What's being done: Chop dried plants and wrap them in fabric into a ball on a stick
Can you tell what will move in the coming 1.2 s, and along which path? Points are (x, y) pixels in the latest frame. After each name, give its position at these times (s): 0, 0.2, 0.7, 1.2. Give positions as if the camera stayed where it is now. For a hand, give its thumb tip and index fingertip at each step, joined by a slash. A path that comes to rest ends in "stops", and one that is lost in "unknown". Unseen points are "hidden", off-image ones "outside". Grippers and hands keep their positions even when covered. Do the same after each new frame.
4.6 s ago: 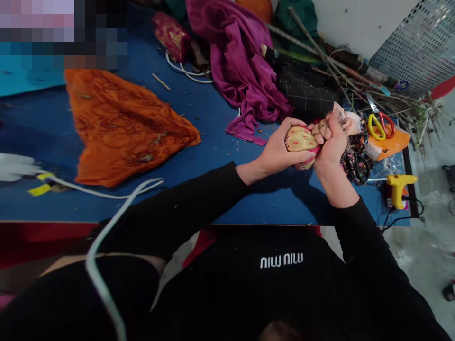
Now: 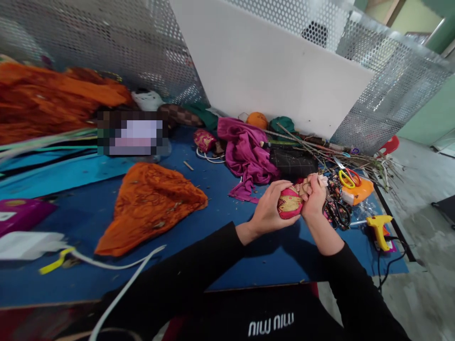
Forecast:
pink and gold fabric-wrapped ball: (291, 202) (289, 199) (286, 199) (283, 208)
left hand: (299, 214)/(293, 187) (297, 210)/(292, 189) (295, 201)/(289, 183) (288, 197)/(293, 192)

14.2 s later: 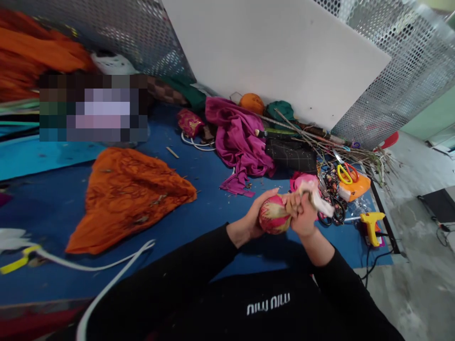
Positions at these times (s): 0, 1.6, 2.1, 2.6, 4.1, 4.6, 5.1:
pink and gold fabric-wrapped ball: (276, 214) (281, 207) (277, 212) (285, 206) (272, 213) (286, 213) (280, 212)
right hand: (303, 188)/(299, 205) (307, 176)/(302, 196) unknown

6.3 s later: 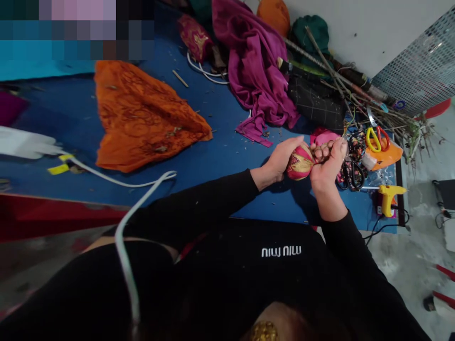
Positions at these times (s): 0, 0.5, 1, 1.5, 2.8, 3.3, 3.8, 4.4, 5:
pink and gold fabric-wrapped ball: (301, 162) (307, 164) (304, 164) (302, 163) hidden hidden (321, 161) (313, 175) (355, 140)
triangular orange patterned cloth: (145, 117) (145, 117) (145, 117) (145, 117) (155, 110) (168, 104) (278, 70) (270, 116) (270, 116)
right hand: (340, 134)/(332, 148) (348, 130)/(338, 150) (347, 132)/(336, 151) (344, 137)/(331, 157) unknown

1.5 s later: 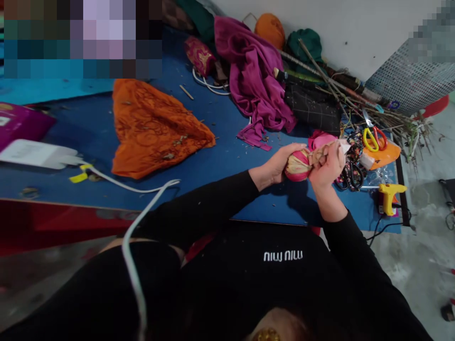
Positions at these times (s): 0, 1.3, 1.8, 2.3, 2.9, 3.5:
pink and gold fabric-wrapped ball: (299, 164) hidden hidden (319, 162) (311, 175) (351, 140)
triangular orange patterned cloth: (155, 129) (161, 120) (173, 115) (273, 78) (268, 121) (268, 121)
left hand: (307, 144)/(308, 152) (166, 112)/(141, 98) (147, 103)/(138, 105) (266, 113)/(275, 105) (314, 195)/(311, 156) (260, 172)/(252, 167)

